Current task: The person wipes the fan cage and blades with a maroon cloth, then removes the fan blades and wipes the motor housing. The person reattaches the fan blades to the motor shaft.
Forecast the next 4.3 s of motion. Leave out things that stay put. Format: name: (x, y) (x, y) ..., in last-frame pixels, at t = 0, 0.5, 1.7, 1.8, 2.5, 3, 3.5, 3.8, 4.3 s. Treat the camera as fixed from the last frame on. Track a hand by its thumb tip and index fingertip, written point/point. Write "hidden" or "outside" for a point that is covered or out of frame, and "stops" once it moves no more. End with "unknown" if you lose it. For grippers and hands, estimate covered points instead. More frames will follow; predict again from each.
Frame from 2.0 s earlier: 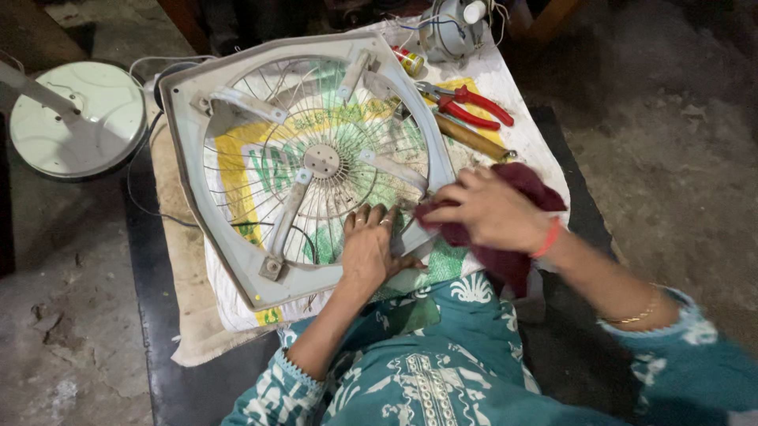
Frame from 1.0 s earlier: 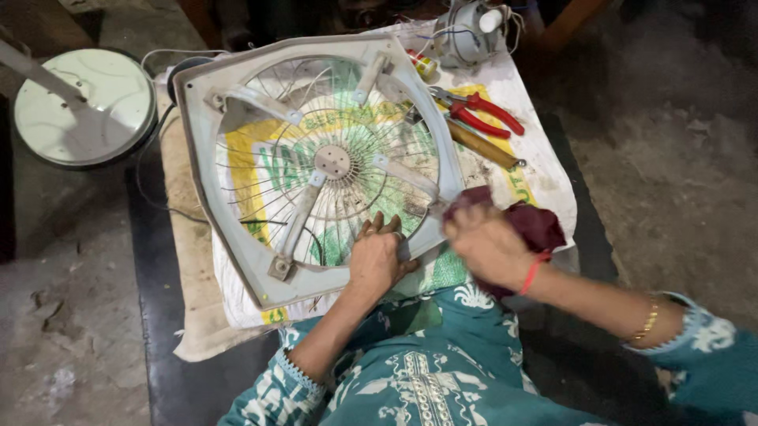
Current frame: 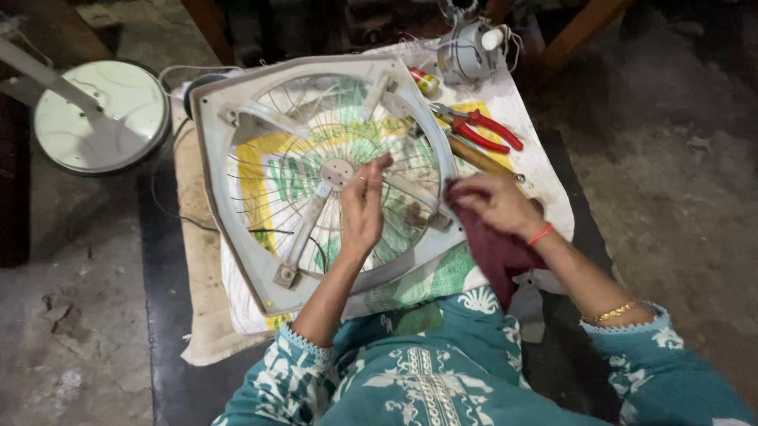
maroon cloth: (497, 243) (456, 228) (499, 231) (496, 229) (497, 223) (469, 176) (504, 220) (514, 242) (515, 219)
left hand: (375, 168)/(388, 157) (382, 146)/(388, 128) (428, 273)/(399, 256) (429, 273)/(400, 254) (426, 272)/(399, 258) (423, 275)/(398, 261) (430, 267)/(399, 263) (431, 265)/(400, 261) (421, 267)/(399, 257)
right hand: (455, 202)/(450, 191) (408, 208)/(398, 186) (461, 199)/(443, 195) (463, 192)/(440, 189) (451, 208)/(443, 193) (423, 106)/(418, 97) (473, 215)/(459, 208) (489, 248)/(475, 238) (484, 243)/(464, 233)

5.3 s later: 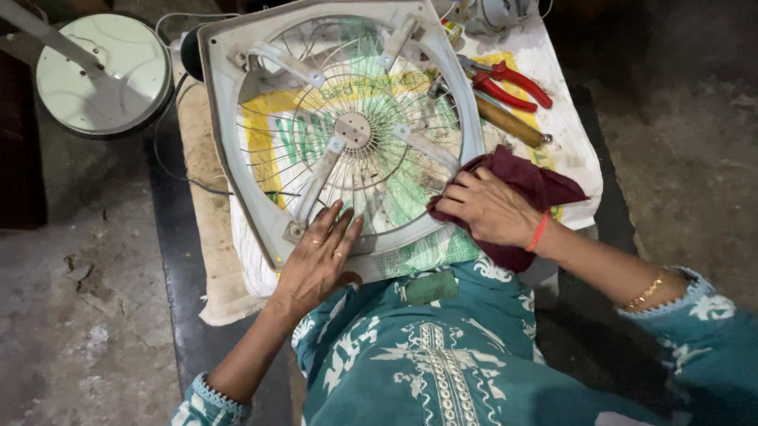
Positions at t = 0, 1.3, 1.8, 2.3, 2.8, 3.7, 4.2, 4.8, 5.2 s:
maroon cloth: (512, 201) (429, 105) (409, 99) (367, 134) (359, 115) (396, 99) (351, 145) (361, 141) (391, 132)
grey fan frame with wire cage: (351, 131) (337, 138) (337, 136) (336, 138) (331, 133) (341, 133) (350, 146) stops
left hand: (359, 283)/(357, 216) (307, 204)/(266, 177) (324, 190)/(311, 162) (318, 187)/(302, 160) (321, 188)/(308, 163) (317, 176)/(300, 148) (294, 158)/(304, 147) (365, 188)/(388, 140) (410, 151)/(418, 132)
right hand: (472, 225)/(445, 211) (450, 28)/(465, 10) (381, 105)/(362, 77) (351, 165)/(337, 156) (359, 171)/(332, 129) (410, 93)/(404, 71) (375, 124)/(360, 104) (426, 124)/(421, 104) (458, 96)/(461, 74)

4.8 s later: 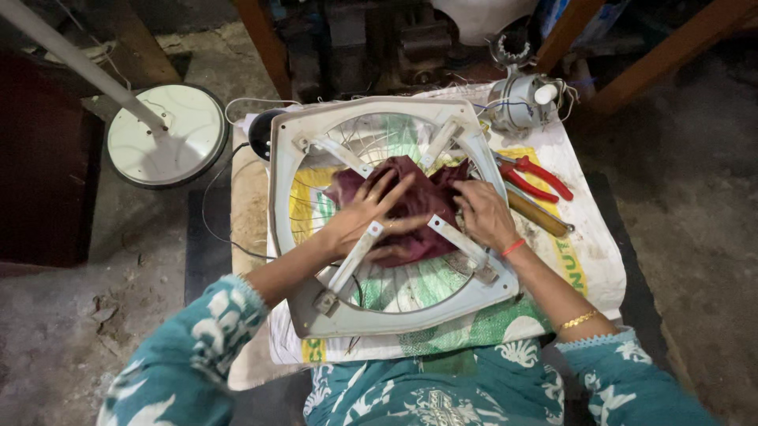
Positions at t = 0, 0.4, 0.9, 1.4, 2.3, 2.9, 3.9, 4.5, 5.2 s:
maroon cloth: (403, 211) (425, 202) (409, 255) (367, 147) (426, 220) (411, 181) (428, 161) (370, 208) (395, 239)
left hand: (402, 253)/(428, 213) (442, 220)/(450, 203) (381, 294)/(413, 277) (329, 161)/(333, 142) (413, 221)/(419, 195) (300, 218)/(264, 204) (286, 209)/(289, 213) (287, 210)/(290, 207) (286, 213)/(289, 207)
right hand: (459, 198)/(456, 180) (490, 176)/(493, 158) (483, 185)/(481, 159) (486, 193)/(483, 169) (485, 179)/(483, 168) (398, 216)/(390, 156) (438, 160)/(436, 132) (367, 198)/(331, 194) (423, 284)/(391, 299)

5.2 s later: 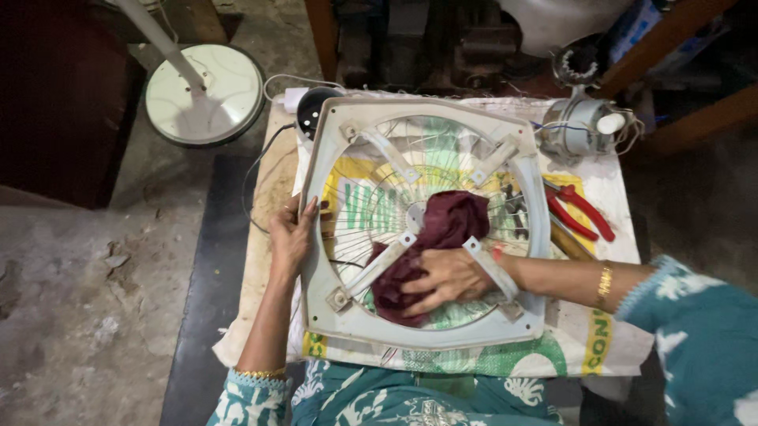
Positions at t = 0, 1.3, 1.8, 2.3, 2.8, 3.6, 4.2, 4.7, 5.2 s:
maroon cloth: (424, 251) (504, 119) (490, 121) (461, 124) (414, 112) (479, 114) (374, 119) (398, 111) (382, 114)
left hand: (316, 203)/(319, 196) (344, 172)/(314, 164) (347, 171)/(319, 164) (346, 170)/(317, 162) (346, 170)/(317, 162) (343, 170)/(314, 159) (356, 169)/(291, 129) (340, 187)/(320, 180) (333, 187)/(326, 180)
right hand: (444, 303)/(409, 312) (456, 133)/(435, 99) (437, 127)/(428, 95) (440, 120)/(423, 95) (381, 113)/(349, 104) (488, 98)/(491, 93) (373, 128)/(335, 103) (343, 121)/(351, 111) (349, 197)/(345, 182)

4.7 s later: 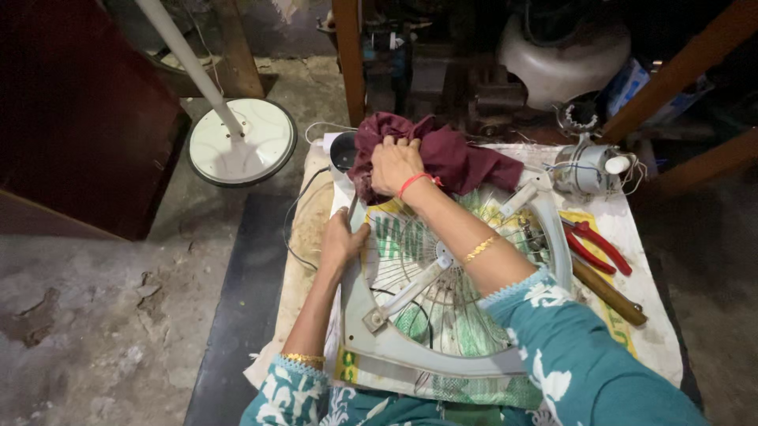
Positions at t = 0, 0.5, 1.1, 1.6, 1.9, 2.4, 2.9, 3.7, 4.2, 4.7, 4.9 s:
maroon cloth: (426, 156) (413, 157) (437, 150) (489, 159) (709, 164) (609, 216) (594, 221) (661, 237) (596, 230) (604, 237) (604, 248)
right hand: (376, 163)/(384, 154) (380, 231)/(376, 217) (408, 150)/(411, 143) (525, 134)/(531, 135) outside (615, 165)/(613, 145) (552, 171)/(545, 197) (697, 187)/(696, 196) (557, 202)/(544, 177) (553, 203)/(549, 181) (555, 222)/(552, 210)

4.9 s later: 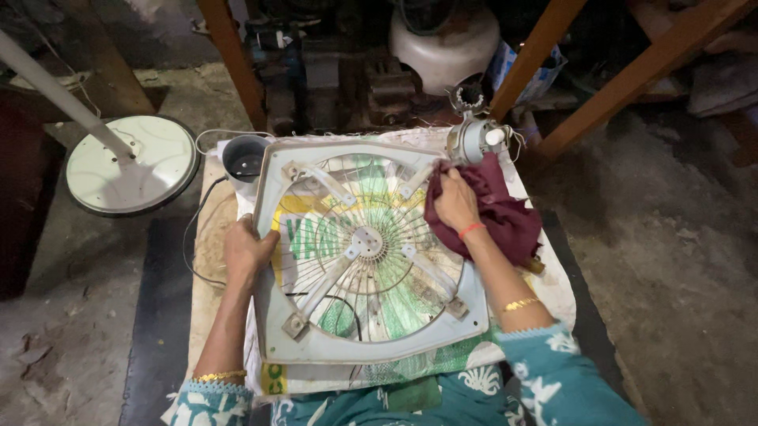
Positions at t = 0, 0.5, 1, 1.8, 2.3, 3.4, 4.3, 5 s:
maroon cloth: (486, 211) (487, 200) (485, 205) (477, 190) (482, 202) (453, 201) (430, 212) (397, 184)
right hand: (444, 195)/(440, 185) (443, 167)/(434, 157) (444, 183)/(444, 176) (427, 149)/(420, 143) (437, 164)/(440, 163) (390, 207)/(384, 193) (383, 228)/(364, 226) (283, 179)/(287, 174)

